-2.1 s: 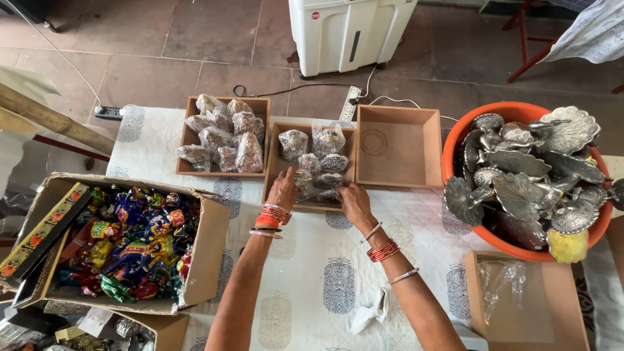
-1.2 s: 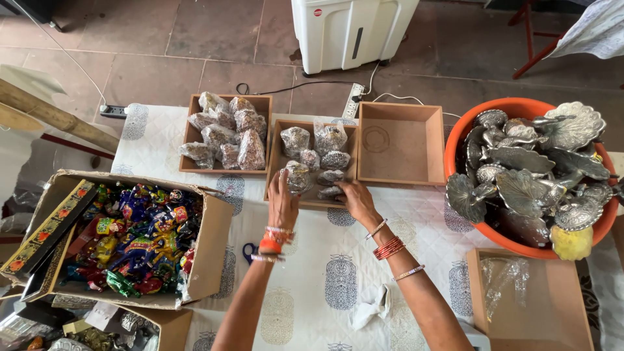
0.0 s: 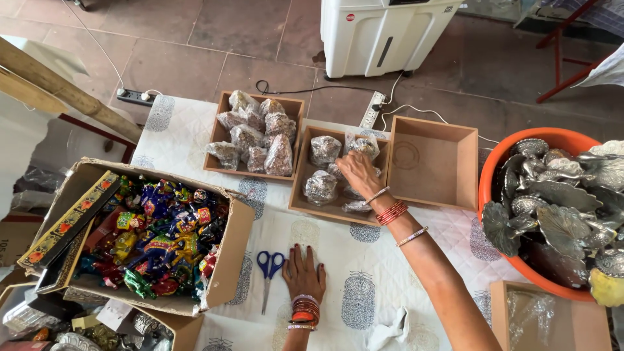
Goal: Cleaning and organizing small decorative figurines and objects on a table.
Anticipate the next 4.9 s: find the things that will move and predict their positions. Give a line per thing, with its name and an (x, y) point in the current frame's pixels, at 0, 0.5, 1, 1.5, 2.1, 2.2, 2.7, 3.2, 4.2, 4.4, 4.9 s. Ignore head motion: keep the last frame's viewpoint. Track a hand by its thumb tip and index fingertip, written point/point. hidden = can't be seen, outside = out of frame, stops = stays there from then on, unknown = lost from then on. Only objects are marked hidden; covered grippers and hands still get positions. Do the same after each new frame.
white wiping cloth: (388, 331) (388, 331) (388, 331) (388, 331) (388, 331) (388, 331) (388, 331) (395, 341) (398, 348) (400, 348) outside
left hand: (320, 265)/(307, 247) (321, 266)/(308, 248) (323, 265)/(309, 247) (322, 265)/(309, 246) (319, 265)/(305, 247) (324, 263)/(308, 244) (318, 328)/(312, 302) outside outside outside/(123, 331) outside
right hand: (348, 163)/(347, 167) (345, 166)/(342, 164) (322, 189)/(320, 174) (317, 183)/(317, 168) (359, 204)/(387, 179) (354, 256)/(379, 228) (359, 329)/(359, 304) (385, 316)/(400, 290) (396, 325)/(408, 301) stops

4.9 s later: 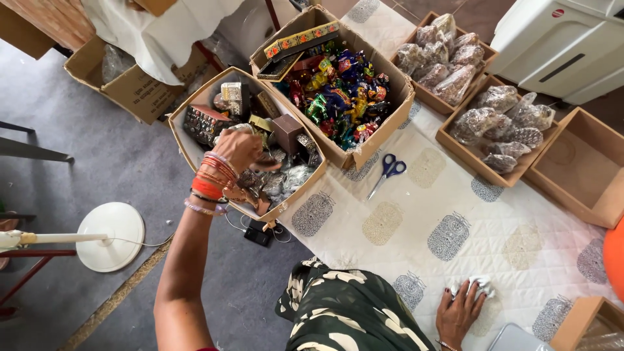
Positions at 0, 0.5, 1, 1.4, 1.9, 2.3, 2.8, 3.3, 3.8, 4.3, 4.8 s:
copper Ganesha figurine: (261, 159) (372, 210) (404, 254) (344, 204) (380, 251) (380, 285) (435, 287) (448, 262) (470, 270) (479, 270) (480, 274)
white wiping cloth: (475, 287) (459, 272) (432, 285) (432, 278) (422, 285) (434, 282) (483, 336) (523, 329) outside (591, 345) outside
left hand: (264, 158)/(252, 153) (358, 180)/(364, 181) (408, 230)/(408, 232) (335, 174)/(338, 178) (395, 215)/(396, 227) (394, 237)/(410, 268) (462, 244)/(478, 272) (403, 237)/(465, 258) (431, 244)/(482, 267) (447, 248)/(492, 263) (442, 247)/(492, 265)
right hand: (447, 290)/(468, 280) (471, 280)/(466, 270) (423, 276)/(420, 266) (435, 284)/(433, 277) (403, 281)/(425, 268) (425, 291)/(426, 277) (421, 314)/(419, 301) (439, 302)/(446, 292) (466, 310)/(488, 308) (449, 298)/(465, 293) (449, 302)/(466, 288)

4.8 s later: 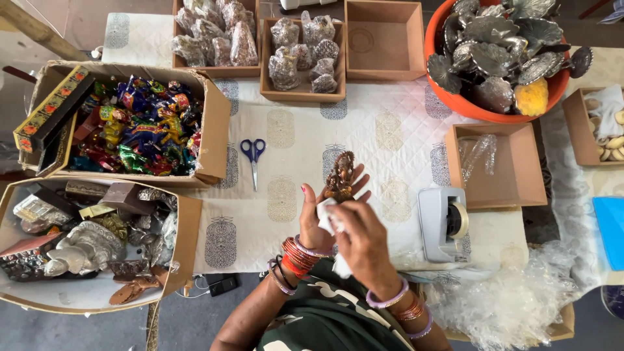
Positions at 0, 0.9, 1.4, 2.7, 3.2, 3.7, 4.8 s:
white wiping cloth: (330, 218) (323, 216) (330, 214) (375, 203) (324, 203) (351, 200) (339, 206)
left hand: (300, 184)/(350, 165) (302, 184)/(358, 167) (302, 183)/(359, 175) (290, 176)/(341, 157) (298, 181)/(349, 167) (305, 180)/(347, 166) (308, 186)/(351, 171)
right hand: (336, 221)/(334, 202) (329, 216)/(329, 203) (336, 217)/(338, 203) (395, 193)/(388, 168) (337, 209)/(327, 196) (374, 203)/(359, 189) (343, 210)/(341, 199)

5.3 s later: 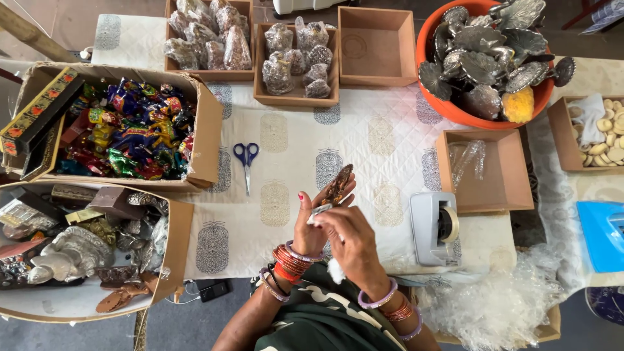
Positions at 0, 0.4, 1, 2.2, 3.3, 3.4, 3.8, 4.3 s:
copper Ganesha figurine: (335, 191) (332, 192) (331, 190) (331, 188) (329, 204) stops
white wiping cloth: (320, 216) (319, 217) (314, 217) (326, 208) (344, 185) (343, 181) (345, 179) (339, 179)
left hand: (298, 193)/(343, 176) (295, 192)/(341, 177) (293, 194)/(340, 177) (294, 190)/(339, 176) (298, 195)/(335, 185) (301, 197)/(336, 188) (301, 195)/(336, 190) (302, 197)/(338, 193)
right hand: (322, 222)/(321, 212) (323, 224)/(320, 214) (324, 226)/(315, 216) (318, 224)/(317, 213) (338, 195)/(336, 184) (340, 193)/(339, 180) (344, 191)/(337, 182) (342, 195)/(333, 183)

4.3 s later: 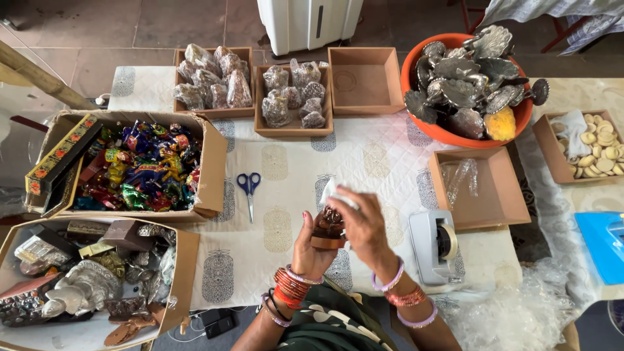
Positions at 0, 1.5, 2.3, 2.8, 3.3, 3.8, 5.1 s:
copper Ganesha figurine: (329, 224) (318, 208) (323, 219) (322, 217) (321, 211) (318, 210) (322, 220)
white wiping cloth: (334, 194) (322, 210) (328, 188) (326, 202) (322, 206) (320, 211) (332, 203)
left hand: (302, 213)/(336, 208) (291, 208)/(321, 202) (299, 209)/(330, 204) (299, 210)/(330, 207) (294, 210)/(324, 210) (290, 207)/(320, 203) (296, 208)/(324, 202)
right hand: (339, 209)/(329, 198) (326, 227)/(319, 210) (334, 204)/(327, 192) (327, 220)/(323, 209) (321, 226)/(317, 215) (327, 225)/(322, 212) (343, 206)/(336, 196)

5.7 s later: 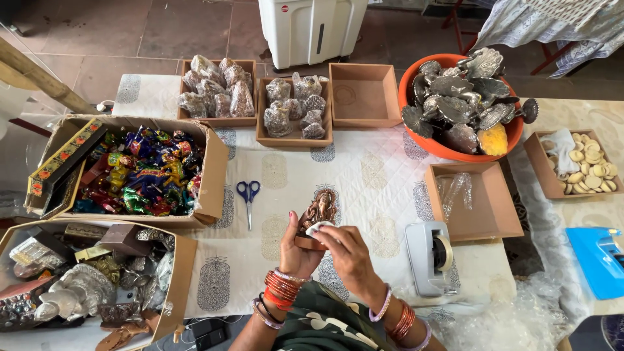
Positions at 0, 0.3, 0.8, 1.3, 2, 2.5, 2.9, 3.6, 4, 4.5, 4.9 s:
copper Ganesha figurine: (318, 218) (324, 231) (323, 230) (322, 220) (324, 225) (325, 229) (323, 220) (324, 222) (324, 214) (320, 210) (315, 211)
white wiping cloth: (319, 229) (334, 212) (330, 219) (324, 224) (329, 216) (331, 214) (322, 220) (324, 218) (328, 219) (316, 222) (315, 224)
left hand: (290, 214)/(318, 210) (300, 218)/(329, 214) (300, 220)/(328, 215) (299, 218)/(325, 210) (301, 218)/(328, 208) (301, 221)/(330, 216) (298, 220)/(324, 219) (300, 221)/(327, 214) (302, 217)/(328, 206) (295, 218)/(326, 208) (289, 219)/(318, 203)
right hand: (328, 236)/(321, 227) (341, 215)/(333, 206) (338, 222)/(327, 213) (332, 233)/(323, 224) (335, 227)/(328, 220) (339, 221)/(331, 212) (327, 231)/(321, 222) (330, 231)/(322, 222) (329, 234)/(325, 224) (319, 234)/(316, 223) (319, 234)/(316, 223)

